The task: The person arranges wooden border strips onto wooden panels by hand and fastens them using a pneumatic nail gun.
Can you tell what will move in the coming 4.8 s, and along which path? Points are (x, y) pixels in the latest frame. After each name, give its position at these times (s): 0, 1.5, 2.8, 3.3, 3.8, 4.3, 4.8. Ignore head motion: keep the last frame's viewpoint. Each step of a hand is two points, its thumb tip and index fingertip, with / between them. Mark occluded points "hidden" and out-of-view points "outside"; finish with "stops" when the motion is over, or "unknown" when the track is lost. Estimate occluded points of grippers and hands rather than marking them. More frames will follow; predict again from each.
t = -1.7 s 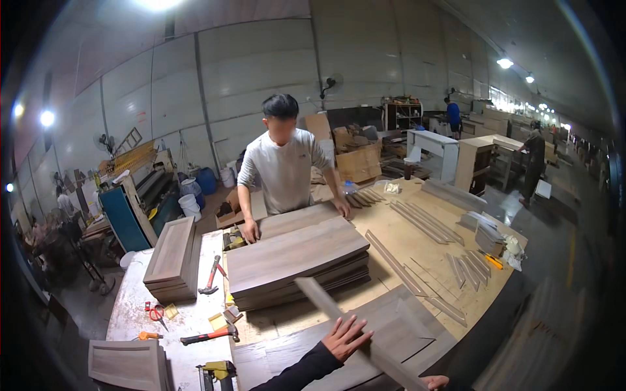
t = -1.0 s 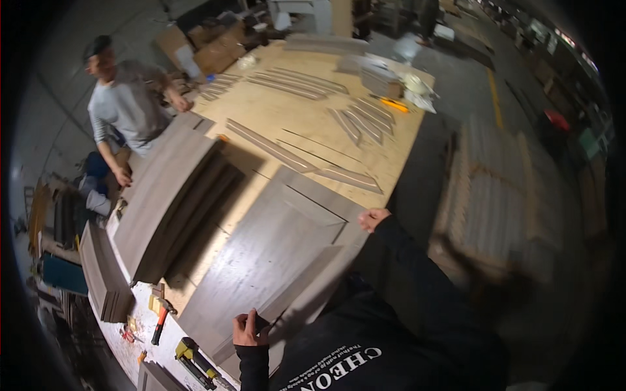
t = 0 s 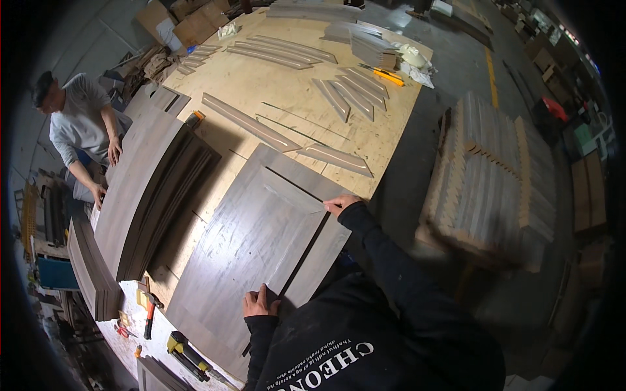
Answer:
long grey mitred border strip: (294, 250) (296, 255) (293, 260) (281, 284) stops
long grey mitred border strip: (249, 124) (249, 124) (247, 130) (192, 204) (213, 242) (227, 230) (235, 226)
left hand: (278, 303)/(262, 286) (280, 298)/(266, 281) (260, 285)/(257, 282) (226, 237)/(216, 215) (212, 272)/(200, 253) (223, 264)/(214, 245) (234, 250)/(226, 226)
right hand: (326, 207)/(326, 203) (332, 205)/(335, 203) (269, 156)/(278, 157) (254, 284)/(247, 259) (313, 208)/(325, 186) (317, 210)/(324, 192) (314, 213)/(321, 196)

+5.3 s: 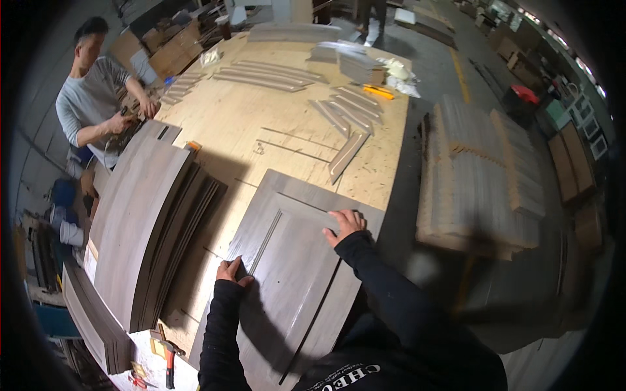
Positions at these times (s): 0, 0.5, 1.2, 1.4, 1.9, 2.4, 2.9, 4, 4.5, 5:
long grey mitred border strip: (250, 254) (241, 273) (241, 273) (241, 273) (241, 273) (241, 273) (241, 273) (245, 276) stops
short grey mitred border strip: (346, 154) (347, 157) (277, 352) outside outside (237, 361) (237, 356) (250, 358) stops
left hand: (252, 282)/(239, 257) (240, 378)/(227, 371) (278, 367)/(270, 356) outside/(270, 377) (241, 387)/(245, 382) (244, 357)/(235, 365) (247, 355)/(237, 362) (275, 368)/(256, 377) (292, 370)/(271, 374) (291, 371)/(269, 373)
right hand: (328, 231)/(334, 213) (343, 163)/(329, 154) (275, 334)/(246, 322) outside (275, 372)/(254, 385) (319, 207)/(319, 183) (314, 204)/(315, 185) (235, 313)/(217, 298) (232, 319)/(218, 308) (233, 319)/(220, 307)

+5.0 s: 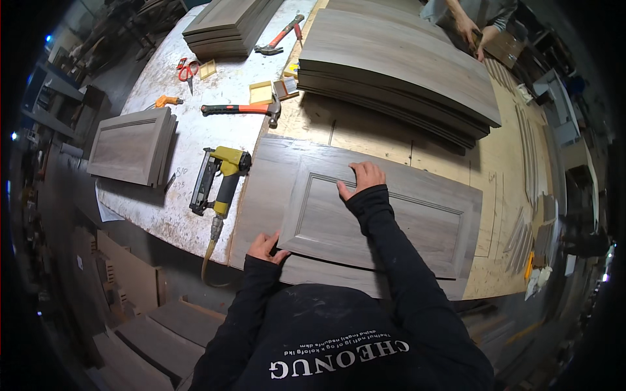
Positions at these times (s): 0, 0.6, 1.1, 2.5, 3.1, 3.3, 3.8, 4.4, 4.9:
long grey mitred border strip: (360, 259) (360, 259) (360, 259) (371, 251) (368, 252) (372, 254) (365, 254) (374, 259) (375, 259)
short grey mitred border strip: (295, 203) (292, 203) (279, 203) (276, 189) (275, 196) (287, 195) (301, 198) (310, 200) (300, 202)
grey wooden centre panel: (352, 221) (352, 221) (352, 221) (381, 220) (381, 221) (386, 220) (381, 220) stops
left hand: (288, 254)/(279, 232) (284, 252)/(275, 232) (271, 247)/(264, 229) (253, 225)/(255, 211) (256, 232)/(249, 224) (272, 237)/(264, 225) (285, 249)/(273, 226) (295, 248)/(287, 231) (249, 223)/(233, 204)
right hand: (343, 184)/(353, 168) (341, 181)/(351, 168) (347, 186)/(368, 164) (443, 265)/(442, 259) (441, 268)/(447, 265) (447, 270)/(453, 267) (416, 247)/(422, 235) (318, 252)/(317, 232) (317, 253)/(311, 231)

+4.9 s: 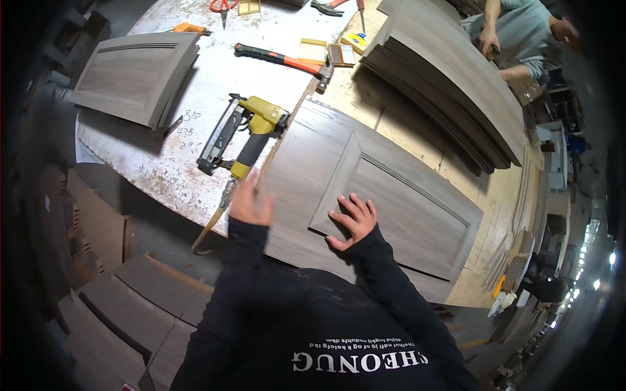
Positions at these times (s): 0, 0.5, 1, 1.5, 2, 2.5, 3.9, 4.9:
long grey mitred border strip: (421, 183) (421, 183) (421, 183) (421, 183) (421, 183) (421, 183) (421, 183) (406, 171)
short grey mitred border strip: (463, 251) (463, 251) (463, 251) (463, 251) (463, 251) (463, 251) (463, 251) (466, 225)
grey wooden centre panel: (403, 221) (403, 221) (403, 221) (403, 221) (403, 221) (403, 221) (403, 221) (386, 215)
left hand: (267, 195)/(255, 170) (197, 189)/(181, 171) (311, 233)/(312, 221) (309, 233)/(310, 228) (309, 228)/(306, 208) (241, 154)/(223, 121) (306, 234)/(310, 231) (317, 243)/(308, 225)
right hand: (332, 238)/(332, 214) (331, 237)/(332, 213) (336, 239)/(339, 216) (333, 240)/(334, 216) (326, 236)/(327, 213) (326, 234)/(329, 205) (326, 235)/(322, 208) (392, 180)/(405, 157)

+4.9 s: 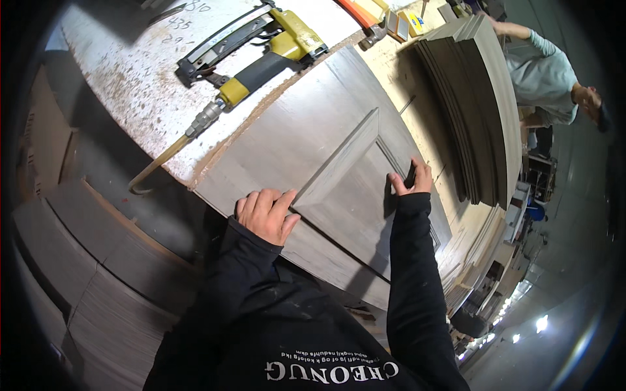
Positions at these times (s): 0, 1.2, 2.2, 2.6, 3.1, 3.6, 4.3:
long grey mitred border strip: (357, 250) (321, 275) (326, 276) (328, 279) (330, 278) stops
long grey mitred border strip: (408, 171) (360, 193) (364, 195) (367, 196) (373, 198) (378, 196) (377, 193)
short grey mitred border strip: (342, 161) (256, 207) (260, 209) (262, 206) (262, 200) (260, 198) (260, 194)
short grey mitred border strip: (437, 244) (413, 262) (415, 261) (414, 260) (418, 261) stops
grey wooden centre panel: (375, 210) (338, 233) (339, 235) (341, 237) (346, 239) (350, 237) (350, 235)
left hand: (294, 220)/(292, 194) (243, 262)/(238, 257) (242, 261)/(234, 256) (239, 259)/(234, 252) (231, 258)/(224, 256) (228, 249)/(225, 231) (228, 248)/(226, 238)
right hand: (391, 175)/(412, 157) (257, 266)/(260, 238) (256, 263)/(253, 237) (255, 262)/(249, 237) (251, 260)/(244, 233) (250, 265)/(256, 228) (255, 261)/(261, 225)

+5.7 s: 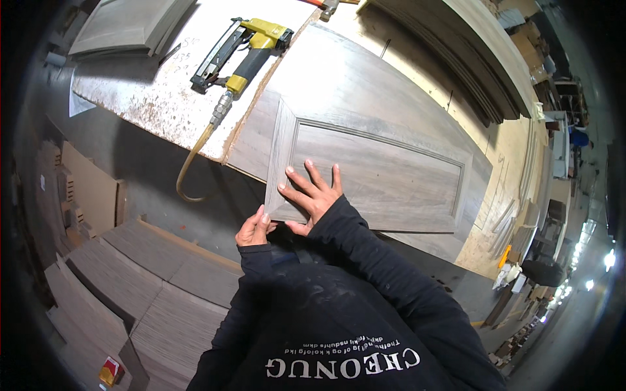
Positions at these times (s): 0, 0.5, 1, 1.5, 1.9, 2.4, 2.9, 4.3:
long grey mitred border strip: (372, 223) (378, 222) (376, 223) (374, 220) (374, 221) (370, 217) (377, 220) (352, 204)
long grey mitred border strip: (386, 133) (392, 135) (390, 135) (393, 133) (394, 133) (398, 131) (393, 131) (356, 128)
short grey mitred border strip: (280, 158) (280, 161) (275, 160) (278, 158) (277, 157) (282, 146) (293, 159) (321, 156)
short grey mitred border strip: (461, 193) (469, 195) (466, 196) (467, 199) (467, 201) (467, 202) (459, 195) (377, 181)
grey wooden centre panel: (377, 180) (383, 179) (380, 179) (382, 177) (381, 177) (383, 173) (384, 177) (352, 165)
yellow pneumatic nail gun: (243, 55) (243, 55) (244, 55) (201, 199) (228, 230) (227, 223) (206, 220) (240, 218)
left hand: (264, 217)/(262, 206) (241, 133)/(222, 151) (257, 62)/(238, 30) (205, 221)/(205, 194) (227, 244)/(226, 227) (232, 241)/(225, 221) (212, 238)/(211, 218) (231, 234)/(238, 220)
right hand: (293, 224)/(282, 187) (293, 225)/(282, 188) (289, 225)/(278, 187) (292, 221)/(284, 184) (292, 220)/(282, 183) (288, 207)/(283, 169) (302, 221)/(294, 184) (314, 225)/(317, 186)

